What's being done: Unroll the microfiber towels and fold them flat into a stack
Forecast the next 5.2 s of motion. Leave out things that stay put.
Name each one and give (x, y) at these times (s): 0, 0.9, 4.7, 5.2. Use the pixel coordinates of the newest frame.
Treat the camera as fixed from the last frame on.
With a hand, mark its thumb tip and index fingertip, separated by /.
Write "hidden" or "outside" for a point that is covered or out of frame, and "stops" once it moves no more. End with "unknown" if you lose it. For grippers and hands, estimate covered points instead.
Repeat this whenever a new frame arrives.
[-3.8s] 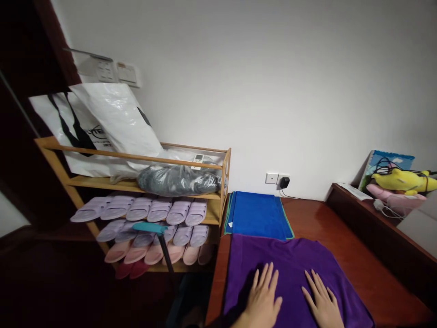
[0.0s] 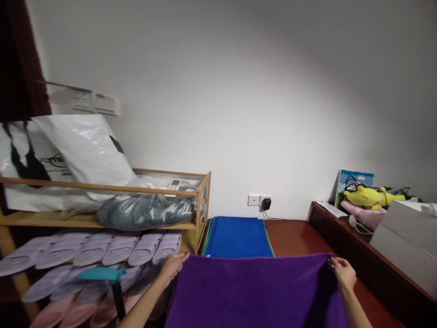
purple microfiber towel: (256, 296) (263, 286) (275, 312) outside
left hand: (194, 248)/(189, 258) (217, 273)/(217, 258) (266, 252)/(263, 250) (245, 239)/(248, 236)
right hand: (332, 256)/(334, 260) (306, 273)/(309, 263) unknown

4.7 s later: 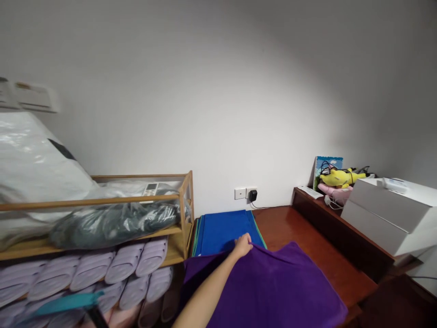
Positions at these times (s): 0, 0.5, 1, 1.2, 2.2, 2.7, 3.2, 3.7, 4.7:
purple microfiber towel: (266, 292) (263, 309) (250, 296) (247, 286) (239, 307) outside (237, 311) (237, 276) (233, 296)
left hand: (255, 242)/(252, 240) (232, 235)/(235, 231) (186, 236)/(191, 227) (182, 233)/(187, 223) (173, 246)/(177, 235) (115, 327)/outside (156, 291)/(155, 299) (203, 248)/(196, 259) (203, 327)/(213, 299)

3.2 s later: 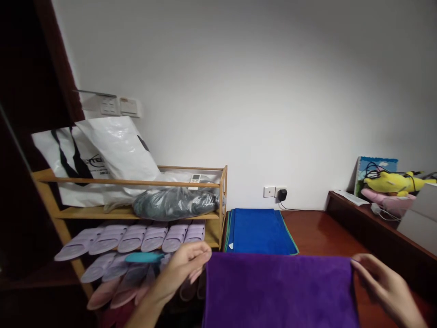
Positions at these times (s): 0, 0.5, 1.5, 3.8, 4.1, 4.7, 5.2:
purple microfiber towel: (280, 293) (270, 268) (267, 286) (274, 294) (272, 285) (271, 280) (269, 277)
left hand: (213, 254)/(210, 262) (238, 235)/(232, 244) (240, 307)/(248, 283) unknown
right hand: (345, 264)/(346, 264) (307, 242)/(307, 247) (298, 306)/(296, 280) (327, 322)/(320, 303) (296, 305)/(296, 281) (297, 299)/(297, 278) (294, 285)/(295, 270)

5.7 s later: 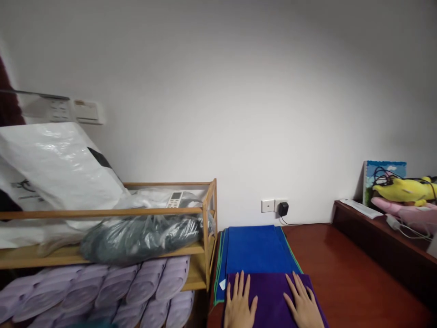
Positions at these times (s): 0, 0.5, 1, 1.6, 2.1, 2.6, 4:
purple microfiber towel: (270, 302) (271, 303) outside outside outside outside (272, 291)
stack of flat blue and green towels: (256, 252) (256, 252) (273, 296) hidden hidden hidden hidden
left hand: (254, 299)/(250, 277) (255, 298)/(250, 276) outside/(258, 314) outside outside outside (245, 248)/(245, 243)
right hand: (286, 299)/(288, 278) (286, 298)/(288, 278) outside/(307, 325) outside outside outside (296, 255)/(296, 251)

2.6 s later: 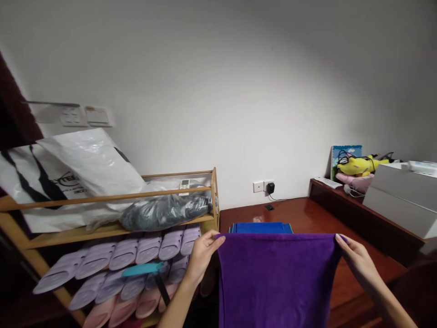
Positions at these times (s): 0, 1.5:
purple microfiber towel: (277, 281) (262, 239)
left hand: (225, 237)/(223, 240) (241, 216)/(241, 213)
right hand: (334, 238)/(327, 242) (278, 215)/(278, 214)

